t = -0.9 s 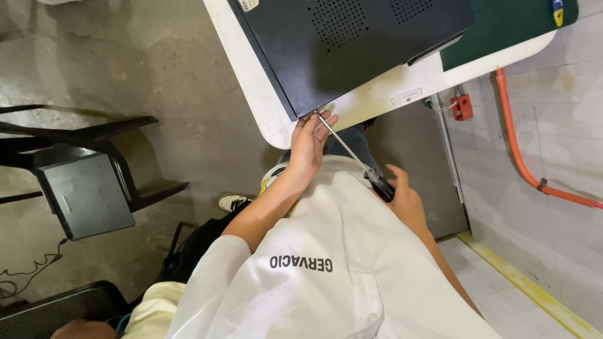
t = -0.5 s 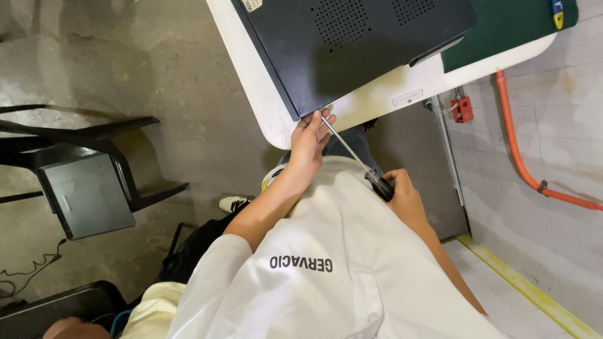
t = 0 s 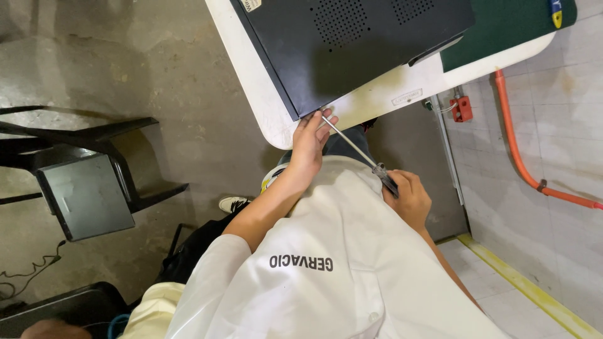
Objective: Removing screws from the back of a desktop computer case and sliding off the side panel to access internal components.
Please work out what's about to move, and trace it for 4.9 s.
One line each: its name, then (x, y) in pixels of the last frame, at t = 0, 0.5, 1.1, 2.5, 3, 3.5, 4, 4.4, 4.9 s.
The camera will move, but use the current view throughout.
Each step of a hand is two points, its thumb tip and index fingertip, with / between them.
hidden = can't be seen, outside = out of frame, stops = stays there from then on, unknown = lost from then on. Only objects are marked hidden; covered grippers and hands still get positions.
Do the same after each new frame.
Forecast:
long black-handled screwdriver: (364, 157) (359, 161) (364, 163) (447, 2) outside outside stops
black vented computer side panel: (353, 28) (353, 28) (353, 28) (353, 28) (353, 28) (353, 28) (353, 28) (353, 28) outside
small metal screw: (319, 113) (318, 113) (313, 117) hidden hidden (501, 8) outside hidden hidden
left hand: (317, 112)/(319, 109) (317, 112)/(318, 110) (321, 110)/(319, 111) (305, 122)/(315, 124) (308, 127)/(317, 125) (502, 5)/(501, 19) outside (413, 68)/(390, 24) (378, 82)/(378, 44)
right hand: (384, 181)/(390, 172) (376, 190)/(382, 175) (381, 192)/(392, 182) (446, 40)/(459, 18) (441, 35)/(461, 2) (505, 16)/(501, 9) outside outside outside

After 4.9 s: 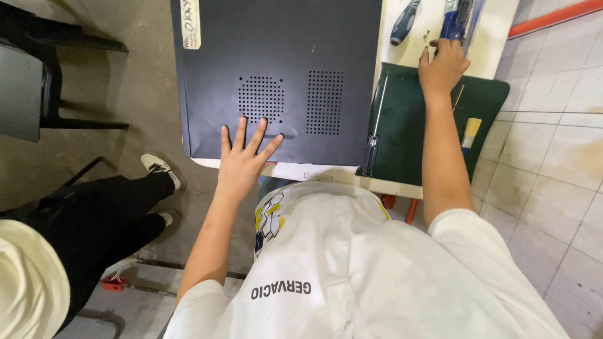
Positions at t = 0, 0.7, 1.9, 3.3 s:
black vented computer side panel: (280, 64) (301, 84) (290, 80) (282, 80)
left hand: (277, 161)/(281, 136) (272, 178)/(280, 166) (212, 156)/(220, 144) (196, 163)/(204, 170)
right hand: (427, 49)/(431, 44) (360, 143)/(375, 123) (364, 127)/(370, 108) (362, 116)/(372, 90)

